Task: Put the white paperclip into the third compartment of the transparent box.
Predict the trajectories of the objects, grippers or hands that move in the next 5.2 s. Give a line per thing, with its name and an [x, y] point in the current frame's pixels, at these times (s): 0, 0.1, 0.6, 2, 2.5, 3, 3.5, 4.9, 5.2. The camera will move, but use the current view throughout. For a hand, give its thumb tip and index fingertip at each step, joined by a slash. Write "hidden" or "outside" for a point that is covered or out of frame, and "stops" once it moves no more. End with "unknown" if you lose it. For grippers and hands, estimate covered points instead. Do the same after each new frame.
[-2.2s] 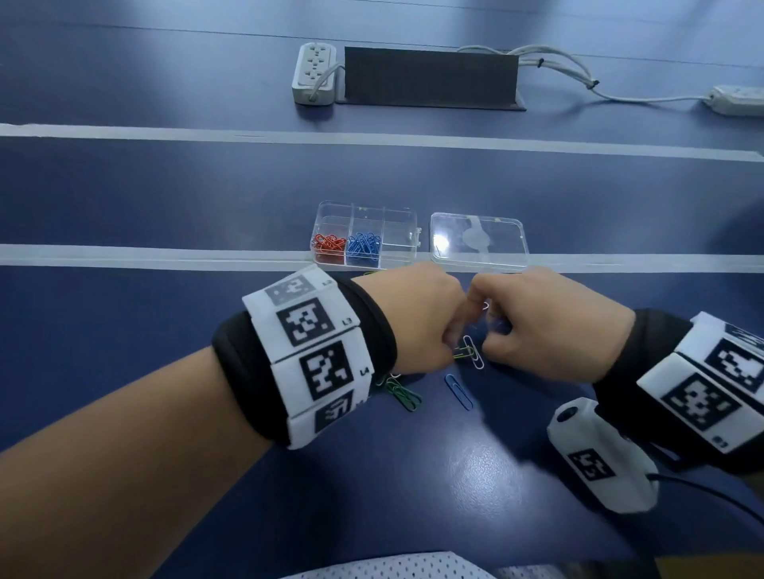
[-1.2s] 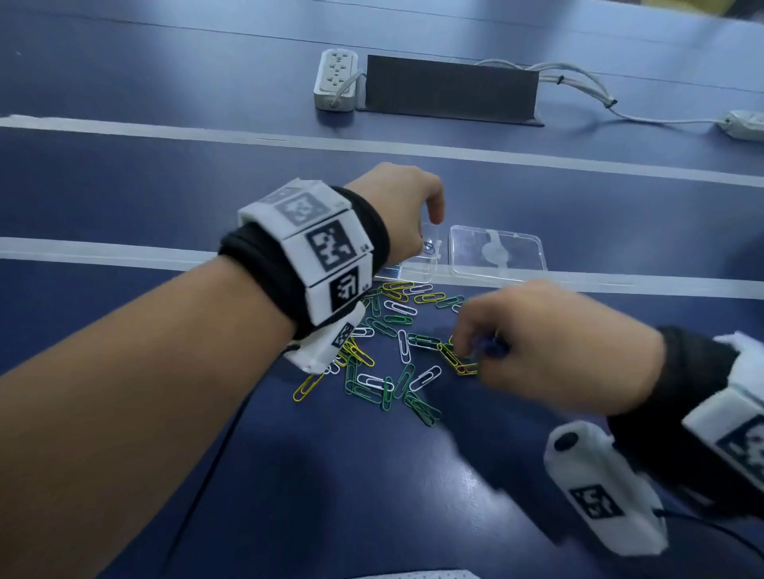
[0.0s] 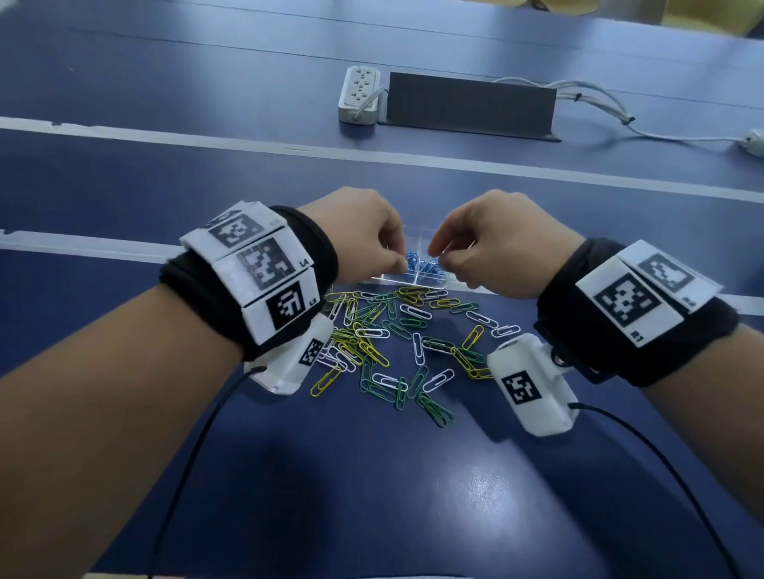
bunch of white paperclips: hidden hidden hidden hidden hidden hidden [509, 327] [509, 337] [512, 342]
left hand: [409, 258]/[403, 260] [402, 276]/[392, 277] [399, 297]/[404, 285] [424, 303]/[444, 313] [422, 348]/[443, 347] [426, 350]/[438, 336] [421, 343]/[408, 346] [434, 351]/[447, 345] [439, 336]/[453, 326]
right hand: [450, 249]/[425, 257] [443, 260]/[424, 271] [437, 291]/[414, 291] [465, 295]/[449, 306] [468, 309]/[451, 307] [467, 303]/[442, 292] [507, 338]/[488, 324] [496, 343]/[472, 348] [498, 352]/[486, 359]

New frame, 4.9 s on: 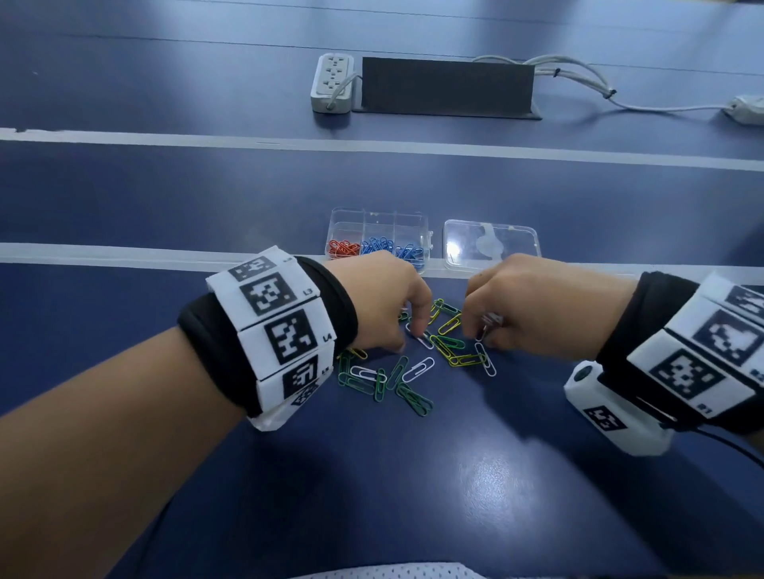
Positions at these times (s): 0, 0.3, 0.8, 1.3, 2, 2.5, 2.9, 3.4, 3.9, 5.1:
white paperclip: [485, 358] [485, 358] [485, 358] [485, 358] [485, 358] [485, 358] [482, 347] [465, 328] hidden hidden
white paperclip: [368, 374] [368, 374] [368, 374] [368, 374] [368, 374] [368, 374] [374, 377] [382, 366] [317, 290] hidden
bunch of white paperclips: [489, 321] [492, 325] [490, 317] [455, 281] [409, 234] stops
left hand: [414, 340]/[427, 332] [418, 324]/[433, 313] [415, 319]/[408, 327] [412, 228]/[418, 227] [411, 203]/[419, 173] [400, 286]/[392, 279] [382, 367]/[375, 347] [380, 353]/[371, 360] [325, 301]/[341, 311] [290, 336]/[296, 333]
right hand: [476, 328]/[453, 334] [478, 336]/[466, 344] [480, 326]/[452, 329] [436, 208]/[418, 217] [425, 194]/[408, 194] [457, 319]/[455, 313] [479, 358]/[460, 344] [470, 330]/[439, 327] [413, 366]/[400, 381] [371, 361]/[356, 364]

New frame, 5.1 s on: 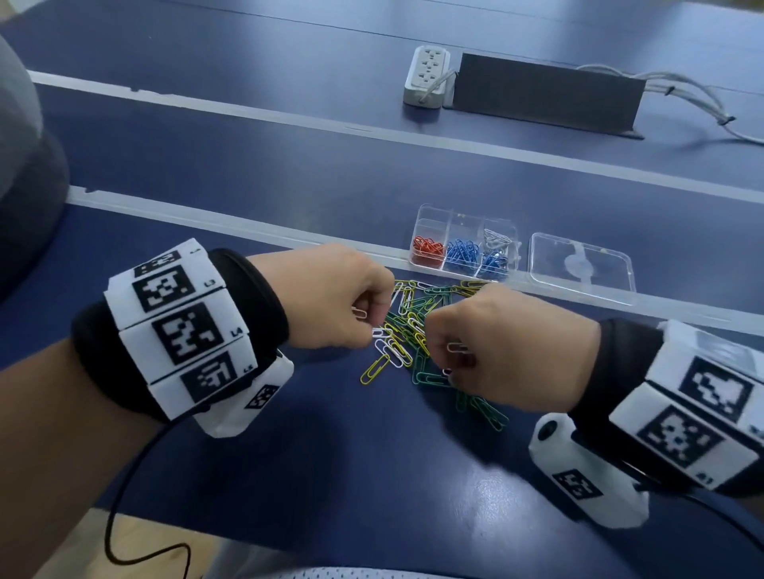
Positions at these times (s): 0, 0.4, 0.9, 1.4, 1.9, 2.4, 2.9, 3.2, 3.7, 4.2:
bunch of white paperclips: [457, 349] [455, 294] [436, 302] [440, 313] [420, 306] [381, 317] [403, 305] [422, 270] [537, 184] hidden
bunch of white paperclips: [361, 313] hidden hidden hidden [367, 324] [358, 325] [364, 334] [371, 312] [482, 216] hidden
left hand: [372, 328]/[380, 325] [374, 293]/[370, 313] [373, 305]/[367, 316] [380, 319]/[373, 319] [377, 325]/[371, 315] [361, 346]/[361, 325] [362, 328]/[355, 335] [360, 308]/[350, 316] [479, 196]/[494, 206] [510, 207]/[520, 176]
right hand: [450, 366]/[439, 367] [430, 301]/[418, 318] [425, 314]/[405, 319] [428, 326]/[408, 321] [402, 308]/[384, 322] [367, 315]/[356, 317] [385, 305]/[388, 311] [412, 280]/[383, 273] [527, 189]/[507, 178] [516, 193]/[502, 174]

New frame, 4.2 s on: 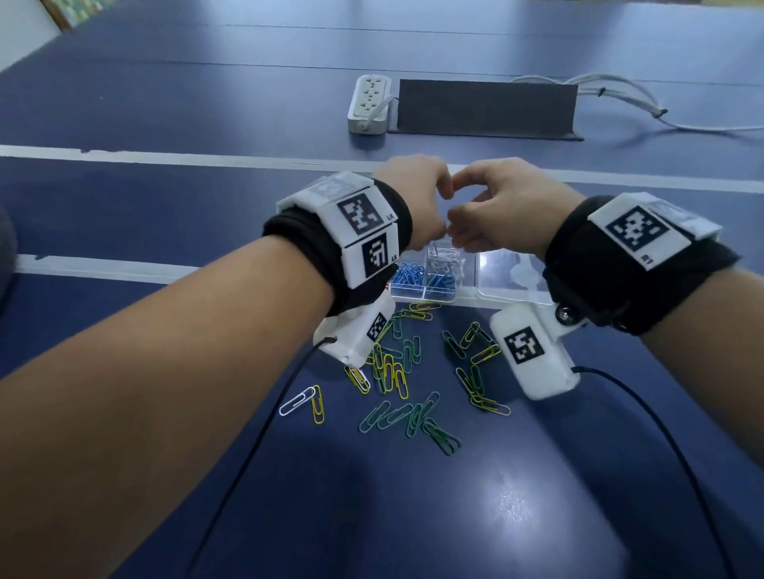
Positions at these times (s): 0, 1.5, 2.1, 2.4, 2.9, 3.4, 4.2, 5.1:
white paperclip: [297, 401] [297, 401] [299, 394] [317, 360] hidden hidden hidden hidden
left hand: [446, 227]/[454, 195] [327, 346]/[318, 344] [284, 380]/[288, 387] [305, 353]/[316, 357] [341, 308]/[333, 324] [353, 351]/[354, 343] [385, 318]/[374, 327] [377, 321]/[371, 309]
right hand: [450, 213]/[437, 195] [377, 279]/[351, 291] [346, 296]/[322, 299] [348, 304]/[327, 306] [376, 297]/[340, 307] [388, 294]/[379, 297] [414, 316]/[429, 319] [457, 241]/[462, 247]

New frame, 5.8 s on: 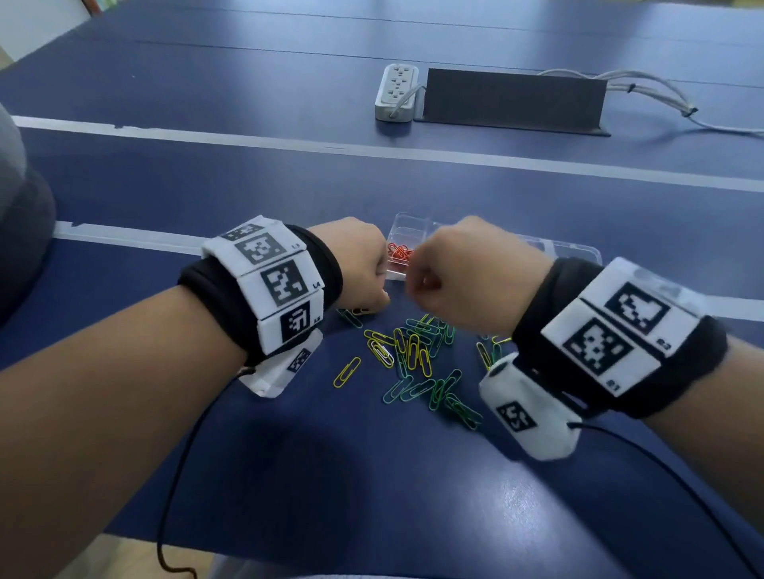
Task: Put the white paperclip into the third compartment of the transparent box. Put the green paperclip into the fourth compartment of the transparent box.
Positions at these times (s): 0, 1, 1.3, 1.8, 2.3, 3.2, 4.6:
white paperclip: hidden [360, 257] [399, 217] [473, 202] hidden hidden hidden
left hand: [385, 292]/[374, 296] [358, 259]/[380, 260] [398, 233]/[417, 224] [476, 214]/[483, 208] [494, 201]/[497, 204] [403, 244]/[408, 243] [364, 288]/[360, 296]
right hand: [418, 281]/[411, 294] [370, 344]/[378, 343] [388, 342]/[393, 342] [505, 230]/[492, 239] [517, 226]/[490, 230] [491, 238]/[453, 233] [413, 318]/[400, 319]

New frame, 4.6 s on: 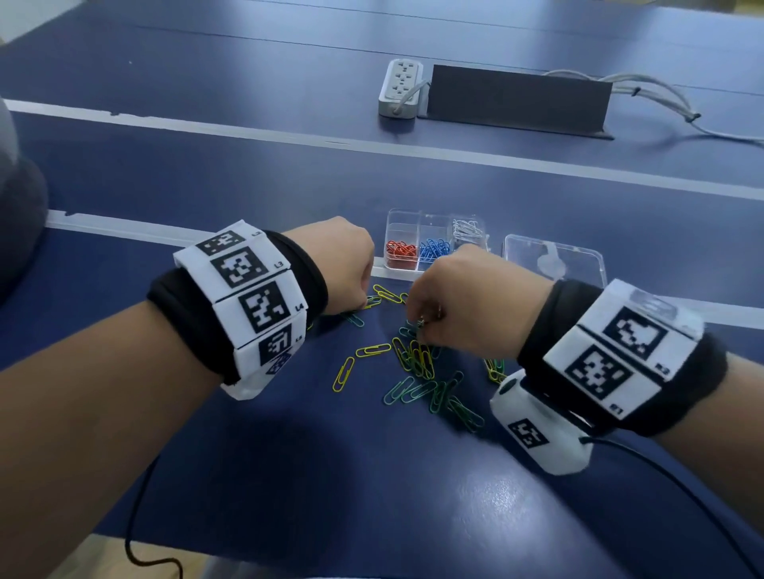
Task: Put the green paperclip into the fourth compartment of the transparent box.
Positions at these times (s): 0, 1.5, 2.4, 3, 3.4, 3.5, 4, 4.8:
bunch of green paperclips: hidden hidden hidden [372, 267] [400, 200] [401, 206] [402, 230] [402, 230]
bunch of green paperclips: [423, 321] hidden [392, 333] [414, 256] [428, 204] [421, 210] [406, 231] [406, 231]
left hand: [366, 288]/[361, 295] [354, 283]/[362, 285] [347, 324]/[342, 328] [365, 264]/[376, 261] [399, 196]/[410, 190] [402, 203]/[413, 192] [390, 199]/[411, 195] [429, 346]/[434, 334]
right hand: [416, 320]/[402, 319] [407, 325]/[383, 328] [392, 323]/[391, 327] [396, 326]/[383, 330] [421, 193]/[415, 195] [413, 200]/[412, 201] [411, 197]/[400, 203] [450, 303]/[429, 306]

